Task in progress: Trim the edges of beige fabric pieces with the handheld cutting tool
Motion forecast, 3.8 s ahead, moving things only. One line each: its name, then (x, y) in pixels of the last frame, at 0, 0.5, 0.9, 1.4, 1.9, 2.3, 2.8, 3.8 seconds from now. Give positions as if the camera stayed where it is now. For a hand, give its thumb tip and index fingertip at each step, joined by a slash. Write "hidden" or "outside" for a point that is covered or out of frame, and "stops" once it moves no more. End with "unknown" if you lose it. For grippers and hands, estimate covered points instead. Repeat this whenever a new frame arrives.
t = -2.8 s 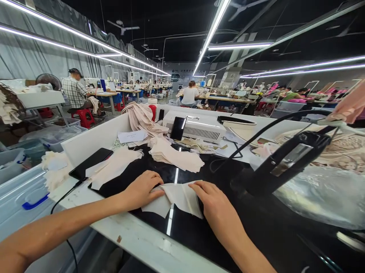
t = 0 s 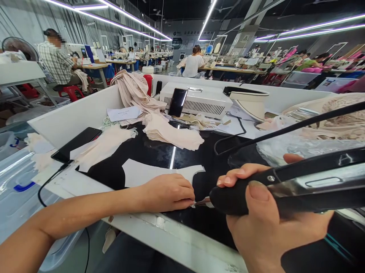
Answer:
black handheld cutting tool: (299, 187) (304, 187) (303, 188) (301, 188) (318, 189) (320, 191) (315, 190) (308, 186)
left hand: (194, 203)/(189, 204) (192, 204)/(189, 205) (189, 204)/(190, 202) (190, 208)/(184, 199) (195, 200)/(192, 196) (193, 201)/(192, 203) (186, 199)/(190, 207) (183, 201)/(192, 209)
right hand: (239, 166)/(283, 157) (238, 168)/(282, 159) (239, 170)/(283, 160) (238, 168)/(281, 160) (238, 172)/(280, 161) (239, 175)/(284, 164) (239, 173)/(284, 163) (239, 169)/(284, 161)

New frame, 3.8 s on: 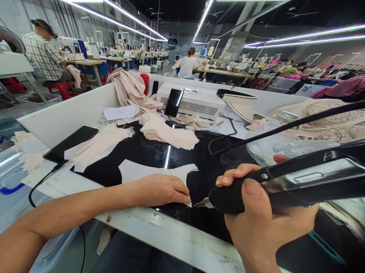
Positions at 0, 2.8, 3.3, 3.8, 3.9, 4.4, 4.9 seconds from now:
off-white fabric piece: (156, 174) hidden hidden hidden (154, 176) (164, 197) (162, 201)
black handheld cutting tool: (295, 180) hidden hidden (272, 177) (320, 172) (303, 152) (294, 152)

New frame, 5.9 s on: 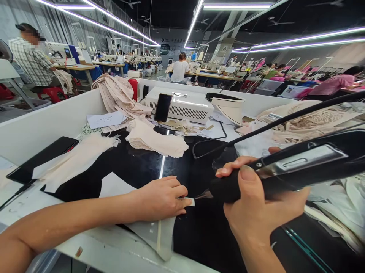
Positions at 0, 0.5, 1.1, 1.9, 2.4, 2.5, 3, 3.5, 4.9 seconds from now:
black handheld cutting tool: (291, 168) (287, 163) (294, 168) (290, 168) (291, 167) (289, 167) (269, 162) (279, 167) (294, 179)
left hand: (184, 211)/(186, 202) (185, 213)/(189, 202) (184, 211)/(188, 201) (186, 212)/(185, 203) (172, 206)/(173, 207) (173, 206)/(174, 207) (178, 207)/(177, 207) stops
right hand: (234, 157)/(265, 158) (225, 157)/(260, 159) (230, 162)/(266, 159) (231, 159)/(260, 158) (228, 160)/(260, 161) (227, 158)/(261, 160) (214, 157)/(248, 152) (224, 158)/(259, 153) (230, 166)/(269, 162)

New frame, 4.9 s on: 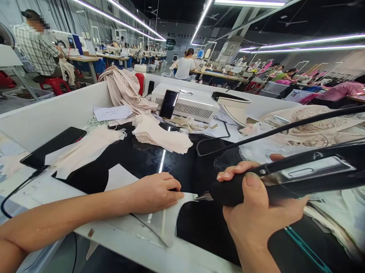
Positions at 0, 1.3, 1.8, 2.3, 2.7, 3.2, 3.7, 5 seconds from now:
off-white fabric piece: (154, 207) (154, 187) (154, 186) (156, 188) stops
black handheld cutting tool: (294, 176) (325, 222) (318, 224) (295, 193) (282, 185) (279, 175) (273, 178) (262, 160)
left hand: (178, 198)/(176, 198) (159, 198)/(165, 206) (181, 251)/(185, 208) (185, 263)/(185, 210) (185, 264)/(188, 212) (180, 265)/(187, 212) (171, 244)/(184, 211) (170, 246)/(181, 211)
right hand: (235, 162)/(272, 160) (238, 185)/(295, 208) (237, 187)/(298, 203) (241, 169)/(284, 174) (227, 167)/(262, 168) (224, 162)/(244, 164) (215, 164)/(240, 171) (216, 150)/(234, 157)

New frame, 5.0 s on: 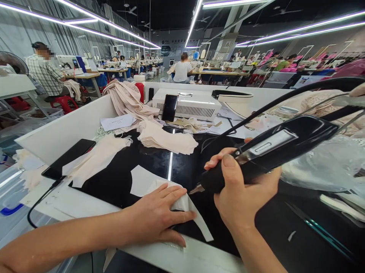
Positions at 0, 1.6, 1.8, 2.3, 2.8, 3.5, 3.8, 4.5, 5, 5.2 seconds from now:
off-white fabric piece: (168, 193) hidden hidden (176, 209) (173, 209) (173, 210) (171, 209) (170, 207) stops
black handheld cutting tool: (267, 152) (233, 144) (238, 148) outside (359, 210) (333, 194) (331, 195) stops
right hand: (220, 147)/(239, 153) (190, 165)/(226, 147) (189, 164)/(232, 145) (279, 179)/(312, 183) (272, 187)/(321, 181) (249, 178)/(302, 175) (246, 179)/(303, 179) (250, 181)/(301, 185) (250, 179)/(300, 181) (249, 179)/(299, 178)

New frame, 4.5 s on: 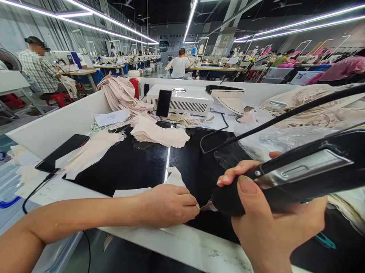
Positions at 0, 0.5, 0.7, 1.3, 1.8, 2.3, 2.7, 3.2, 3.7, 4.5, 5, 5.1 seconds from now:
off-white fabric piece: (162, 197) (160, 196) (160, 195) (161, 196) (161, 196) (160, 196) (159, 194) (158, 194) (159, 193) (164, 218) (163, 211) (163, 210)
black handheld cutting tool: (291, 173) (289, 174) (290, 174) (284, 179) (281, 183) (279, 180) (283, 161) (270, 155) (263, 150) (274, 165) stops
left hand: (190, 212)/(188, 217) (190, 216)/(186, 208) (189, 215)/(185, 208) (189, 215)/(188, 209) (189, 216)/(189, 207) (186, 217)/(189, 207) (182, 217)/(188, 206) (179, 215)/(188, 206) (178, 213)/(190, 206) (171, 201)/(182, 199) (169, 177)/(173, 184) (169, 176)/(171, 182)
right hand: (226, 165)/(271, 167) (225, 164)/(270, 164) (225, 164)/(269, 161) (223, 166)/(269, 159) (224, 169)/(273, 160) (224, 163)/(269, 158) (220, 155)/(258, 155) (211, 150)/(237, 152) (210, 144)/(235, 148) (210, 159)/(235, 162) stops

